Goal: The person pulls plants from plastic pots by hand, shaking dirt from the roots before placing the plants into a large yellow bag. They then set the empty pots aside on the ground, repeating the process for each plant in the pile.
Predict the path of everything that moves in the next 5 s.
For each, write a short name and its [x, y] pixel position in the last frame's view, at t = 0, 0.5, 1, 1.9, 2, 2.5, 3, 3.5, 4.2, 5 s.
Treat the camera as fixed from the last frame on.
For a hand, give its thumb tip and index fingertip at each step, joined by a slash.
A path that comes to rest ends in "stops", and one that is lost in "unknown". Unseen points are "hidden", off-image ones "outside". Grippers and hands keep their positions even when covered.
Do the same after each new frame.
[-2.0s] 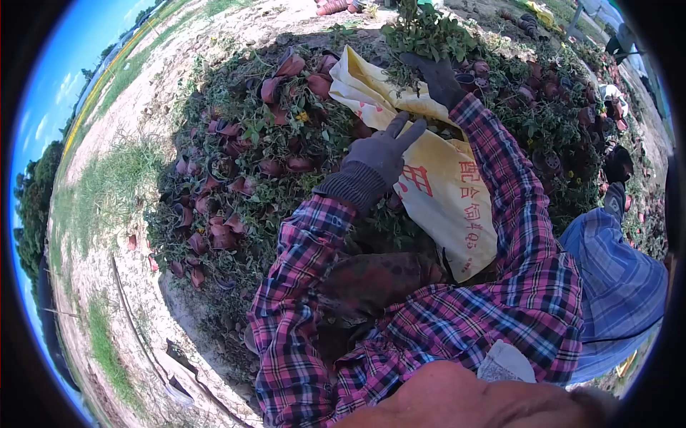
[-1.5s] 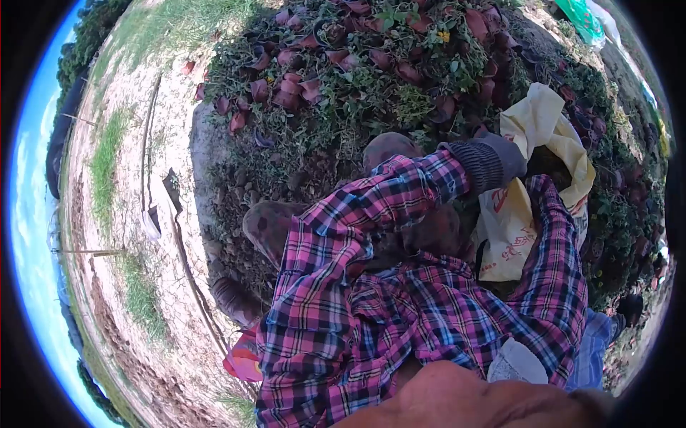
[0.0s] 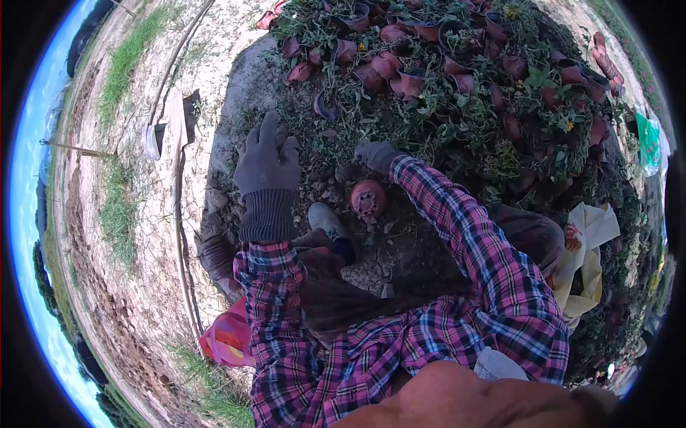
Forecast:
reddish plastic pot: [325, 107] [325, 107] [325, 107] [325, 107] [325, 107] [316, 106] [304, 117] [340, 109] [333, 116] [362, 136]
left hand: [293, 140]/[274, 113] [286, 164]/[274, 141] [343, 161]/[340, 125] [328, 170]/[323, 149] [319, 169]/[313, 148] [312, 200]/[305, 172] [318, 159]/[296, 140] [329, 108]/[328, 97] [339, 143]/[308, 102] [340, 161]/[333, 115]
right hand: [363, 157]/[359, 156] [354, 108]/[348, 113] [587, 102]/[579, 94] [486, 116]/[484, 113] [406, 119]/[402, 116] [313, 121]/[324, 103] [323, 102]/[324, 103] [358, 104]/[348, 82] [344, 138]/[326, 118] [358, 149]/[341, 131]

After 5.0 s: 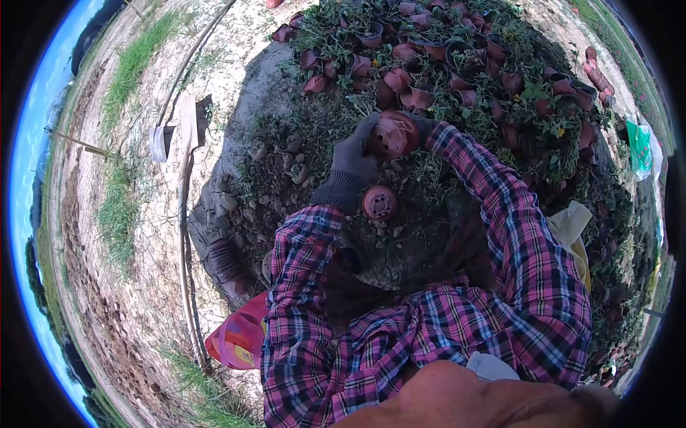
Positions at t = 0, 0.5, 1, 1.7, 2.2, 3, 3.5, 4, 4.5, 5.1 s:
reddish plastic pot: [393, 135] [377, 126] [379, 133] [330, 133] [332, 134] [385, 137] [397, 125] [383, 196] [382, 202] [388, 200]
left hand: [374, 156]/[370, 115] [366, 135]/[355, 113] [359, 148]/[354, 131] [316, 141]/[310, 136] [342, 140]/[337, 134] [321, 126]/[306, 113] [338, 134]/[330, 123] [367, 193]/[368, 192] [366, 201]/[364, 199] [392, 202]/[386, 183]
right hand: [387, 147]/[372, 131] [364, 138]/[353, 126] [366, 150]/[353, 139] [355, 116]/[358, 113] [360, 150]/[359, 147] [395, 134]/[397, 139] [410, 133]/[409, 139] [404, 198]/[406, 197] [395, 220]/[388, 187] [390, 216]/[388, 185]

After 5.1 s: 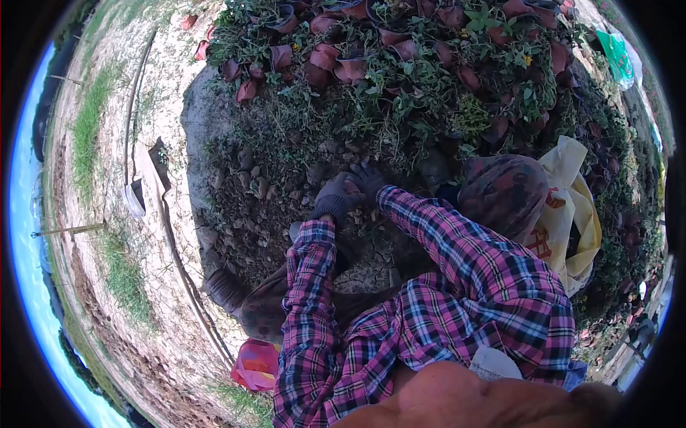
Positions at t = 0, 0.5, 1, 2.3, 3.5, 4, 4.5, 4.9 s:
reddish plastic pot: [353, 70] [353, 70] [353, 70] [343, 72] [322, 129] [251, 138] [344, 192] [352, 195]
left hand: [354, 192]/[343, 173] [355, 198]/[335, 161] [329, 185]/[304, 157] [294, 136]/[282, 116] [318, 159]/[300, 117] [249, 150]/[231, 123] [334, 205]/[323, 178] [358, 207]/[343, 181]
right hand: [360, 204]/[348, 172] [389, 271]/[386, 263] [410, 290]/[407, 284] [341, 72]/[352, 69] [321, 145]/[307, 130] [314, 118]/[307, 111] [361, 200]/[352, 158] [358, 216]/[339, 180]

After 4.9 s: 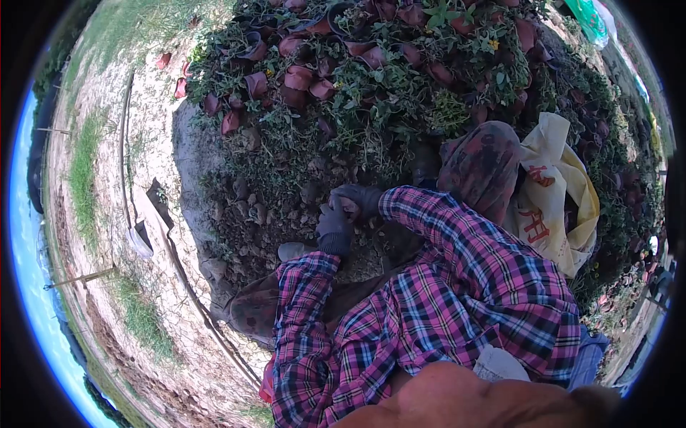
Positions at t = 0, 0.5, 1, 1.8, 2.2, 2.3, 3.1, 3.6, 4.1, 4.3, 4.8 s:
reddish plastic pot: hidden hidden hidden [384, 10] [266, 173] [264, 169] [270, 148] [293, 161] [283, 209] [337, 206] [339, 203]
yellow-flowered plant with root ball: hidden hidden hidden [411, 11] [297, 98] [297, 100] [298, 114] [298, 123] [274, 147] stops
left hand: [352, 218]/[334, 197] [354, 218]/[338, 194] [356, 209]/[329, 190] [295, 161]/[301, 153] [267, 167]/[263, 157] [279, 167]/[257, 162] [278, 176]/[237, 158] [291, 178]/[267, 158] [278, 209]/[266, 195] [331, 218]/[319, 199] [352, 219]/[333, 196]
right hand: [354, 227]/[331, 196] [355, 227]/[331, 197] [347, 183]/[333, 172] [403, 17]/[402, 10] [294, 180]/[286, 168] [281, 173]/[284, 170] [308, 159]/[283, 157] [282, 186]/[263, 180] [285, 172]/[285, 161] [353, 210]/[326, 181] [355, 221]/[336, 187]

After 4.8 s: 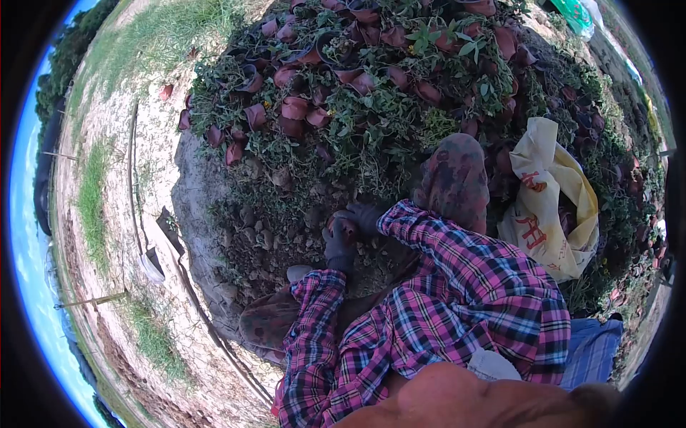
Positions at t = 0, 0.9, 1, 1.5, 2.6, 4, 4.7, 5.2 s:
reddish plastic pot: hidden [461, 1] [446, 1] [283, 189] [298, 183] [342, 228] stops
left hand: [355, 240]/[336, 219] [299, 214]/[286, 200] [307, 207]/[300, 194] [270, 185]/[293, 176] [290, 204]/[274, 190] [355, 242]/[330, 219] [303, 202]/[275, 180] [277, 201]/[268, 192]
right hand: [359, 242]/[339, 211] [475, 9]/[471, 0] [464, 7]/[460, 4] [289, 179]/[290, 174] [310, 194]/[295, 185] [349, 244]/[335, 212] [312, 103]/[310, 95] [328, 62]/[331, 60]

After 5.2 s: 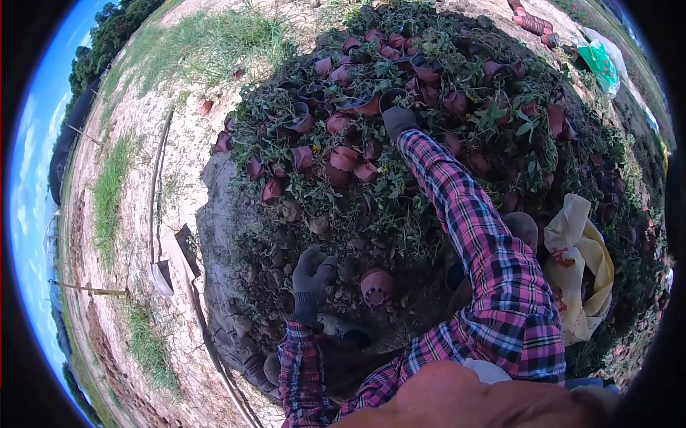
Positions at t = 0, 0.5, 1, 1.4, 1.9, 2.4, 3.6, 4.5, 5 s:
reddish plastic pot: [392, 102] [290, 251] [308, 260] [254, 293] [255, 287] [383, 292] [376, 289] stops
reddish plastic pot: [417, 146] [417, 146] [417, 146] [417, 146] [417, 146] [417, 146] [383, 139] [293, 256] [334, 286]
left hand: [330, 261]/[319, 248] [294, 248]/[287, 235] [311, 274]/[289, 258] [252, 295]/[239, 284] [260, 297]/[235, 282] [379, 305]/[368, 280] [333, 267]/[325, 255] [300, 269]/[278, 257] [326, 293]/[316, 272]
right hand: [389, 119]/[391, 117] [319, 244]/[317, 243] [321, 254]/[313, 247] [263, 237]/[274, 235] [280, 243]/[272, 236] [397, 304]/[372, 273] [384, 143]/[388, 142] [303, 239]/[300, 249] [366, 275]/[352, 250]

